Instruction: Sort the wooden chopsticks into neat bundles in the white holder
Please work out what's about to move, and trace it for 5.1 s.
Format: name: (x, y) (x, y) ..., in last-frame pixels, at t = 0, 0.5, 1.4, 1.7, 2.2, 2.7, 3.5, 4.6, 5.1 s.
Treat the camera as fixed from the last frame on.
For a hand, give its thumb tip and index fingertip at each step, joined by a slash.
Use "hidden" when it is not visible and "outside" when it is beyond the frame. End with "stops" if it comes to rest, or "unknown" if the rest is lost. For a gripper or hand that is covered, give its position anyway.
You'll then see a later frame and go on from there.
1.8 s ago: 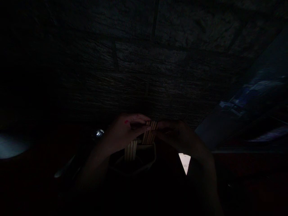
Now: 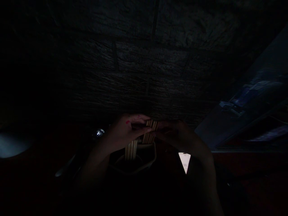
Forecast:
left hand: (152, 128)/(154, 121) (152, 129)/(154, 122) (152, 130)/(154, 122) (148, 128)/(149, 117) (126, 115)/(124, 107) (108, 141)/(114, 138) (128, 153)/(130, 143) stops
right hand: (155, 134)/(148, 132) (155, 134)/(149, 132) (154, 134)/(151, 129) (155, 133)/(153, 118) (177, 119)/(177, 113) (155, 154)/(152, 149) (134, 156)/(132, 147) (134, 153)/(132, 150) (132, 154)/(131, 147)

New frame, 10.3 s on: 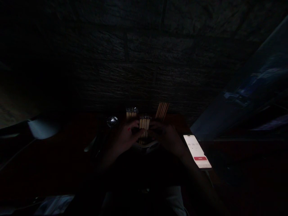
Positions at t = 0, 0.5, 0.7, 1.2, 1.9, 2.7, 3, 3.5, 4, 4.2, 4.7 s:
bundle of plain brown wooden chopsticks: (162, 112) (162, 112) (162, 112) (162, 112) (162, 112) (156, 110) (162, 111) stops
left hand: (143, 129)/(144, 126) (144, 129)/(145, 124) (142, 127)/(142, 122) (153, 106)/(151, 103) (141, 99)/(139, 93) (153, 103)/(154, 102) (161, 105)/(165, 102) (162, 106)/(166, 102) (161, 106)/(164, 102) stops
right hand: (150, 132)/(145, 127) (152, 133)/(147, 127) (158, 131)/(154, 127) (180, 107)/(177, 104) (167, 105)/(166, 96) (158, 108)/(154, 108) (165, 112)/(160, 111) (165, 114)/(159, 111) stops

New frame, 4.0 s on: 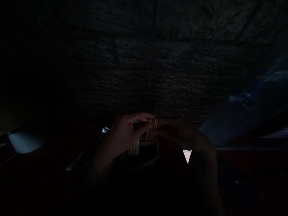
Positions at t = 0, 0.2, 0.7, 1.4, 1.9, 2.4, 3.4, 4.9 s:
left hand: (151, 124)/(155, 118) (151, 125)/(153, 118) (153, 125)/(155, 119) (153, 124)/(155, 121) (152, 127)/(153, 122) stops

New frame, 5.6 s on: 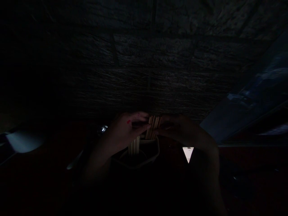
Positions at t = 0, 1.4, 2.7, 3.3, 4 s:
left hand: (150, 125)/(152, 119) (151, 124)/(153, 127) stops

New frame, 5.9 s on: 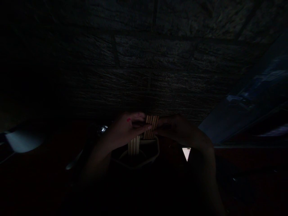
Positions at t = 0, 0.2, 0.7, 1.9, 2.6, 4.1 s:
left hand: (152, 126)/(152, 122) (151, 125)/(152, 122) (149, 124)/(149, 118) (117, 129)/(120, 125) (115, 142)/(116, 133) (130, 148)/(132, 140)
right hand: (155, 132)/(149, 129) (156, 132)/(149, 129) (157, 130)/(151, 126) (169, 136)/(166, 136) (159, 166)/(156, 158) (139, 152)/(136, 147)

